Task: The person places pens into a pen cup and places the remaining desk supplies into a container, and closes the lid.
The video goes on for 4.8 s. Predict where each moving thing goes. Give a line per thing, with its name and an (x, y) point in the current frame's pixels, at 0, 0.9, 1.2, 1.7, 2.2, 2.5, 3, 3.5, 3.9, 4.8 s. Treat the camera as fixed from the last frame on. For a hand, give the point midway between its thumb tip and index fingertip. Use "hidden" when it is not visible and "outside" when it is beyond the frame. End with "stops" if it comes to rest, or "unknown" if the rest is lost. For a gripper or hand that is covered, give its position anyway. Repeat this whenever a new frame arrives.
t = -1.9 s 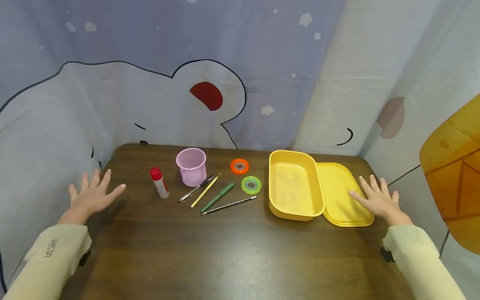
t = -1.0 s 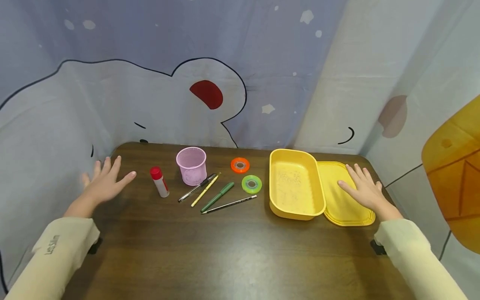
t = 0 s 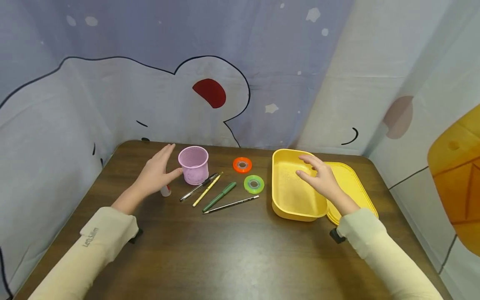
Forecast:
black and clear pen: (199, 187) (199, 187) (199, 187) (199, 187) (199, 187) (200, 189) (201, 189) (202, 188) (202, 190) (214, 188)
left hand: (178, 156) (190, 158) (189, 158) (190, 158) stops
right hand: (294, 164) (249, 173) (236, 173) (223, 173) (214, 176) (211, 177) (212, 180) (214, 184) (216, 186) (231, 182)

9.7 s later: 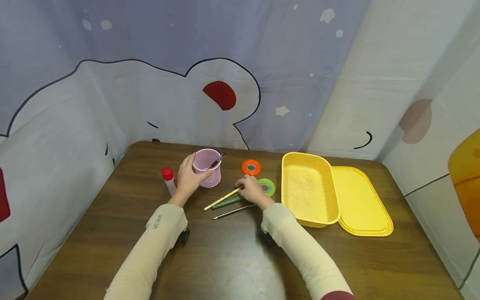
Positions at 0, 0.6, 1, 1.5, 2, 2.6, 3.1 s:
yellow pen: (223, 198) (221, 196) (221, 194) (220, 190) (224, 190) (232, 169) (227, 157)
right hand: (235, 189) (236, 191) (236, 191) (235, 190) (240, 187) (250, 168) (243, 156)

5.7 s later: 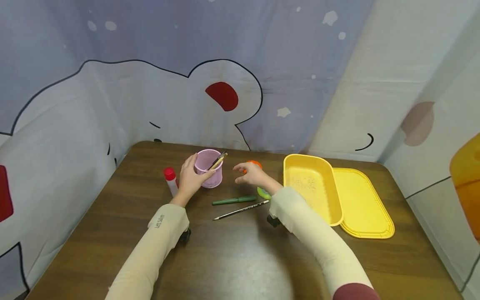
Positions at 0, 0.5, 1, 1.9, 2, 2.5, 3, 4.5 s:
green pen: (234, 200) (234, 200) (234, 201) (234, 199) (233, 200) (229, 195) (227, 187) (218, 161)
right hand: (232, 175) (234, 186) (239, 196) (241, 198) (241, 198) (237, 195) (237, 187) (225, 157)

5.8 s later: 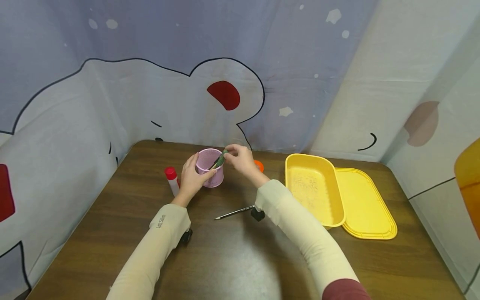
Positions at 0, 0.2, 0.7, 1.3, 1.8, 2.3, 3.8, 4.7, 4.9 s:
black and silver pencil: (242, 210) (242, 210) (242, 210) (242, 210) (242, 210) (242, 210) (240, 216) (238, 221) (236, 222)
right hand: (222, 152) (223, 154) (228, 163) (235, 177) (242, 187) (251, 194) (257, 214) (257, 218) (256, 218)

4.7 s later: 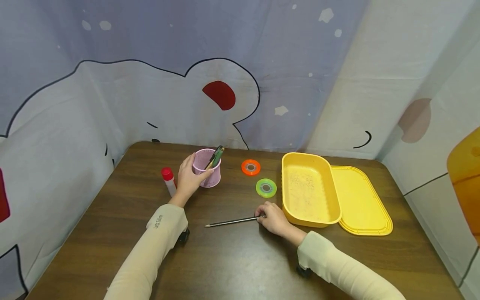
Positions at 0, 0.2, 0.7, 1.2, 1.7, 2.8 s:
black and silver pencil: (235, 221) (233, 221) (234, 214) (234, 185) (231, 167) (223, 157)
right hand: (254, 217) (253, 217) (256, 210) (256, 185) (252, 169) (238, 154)

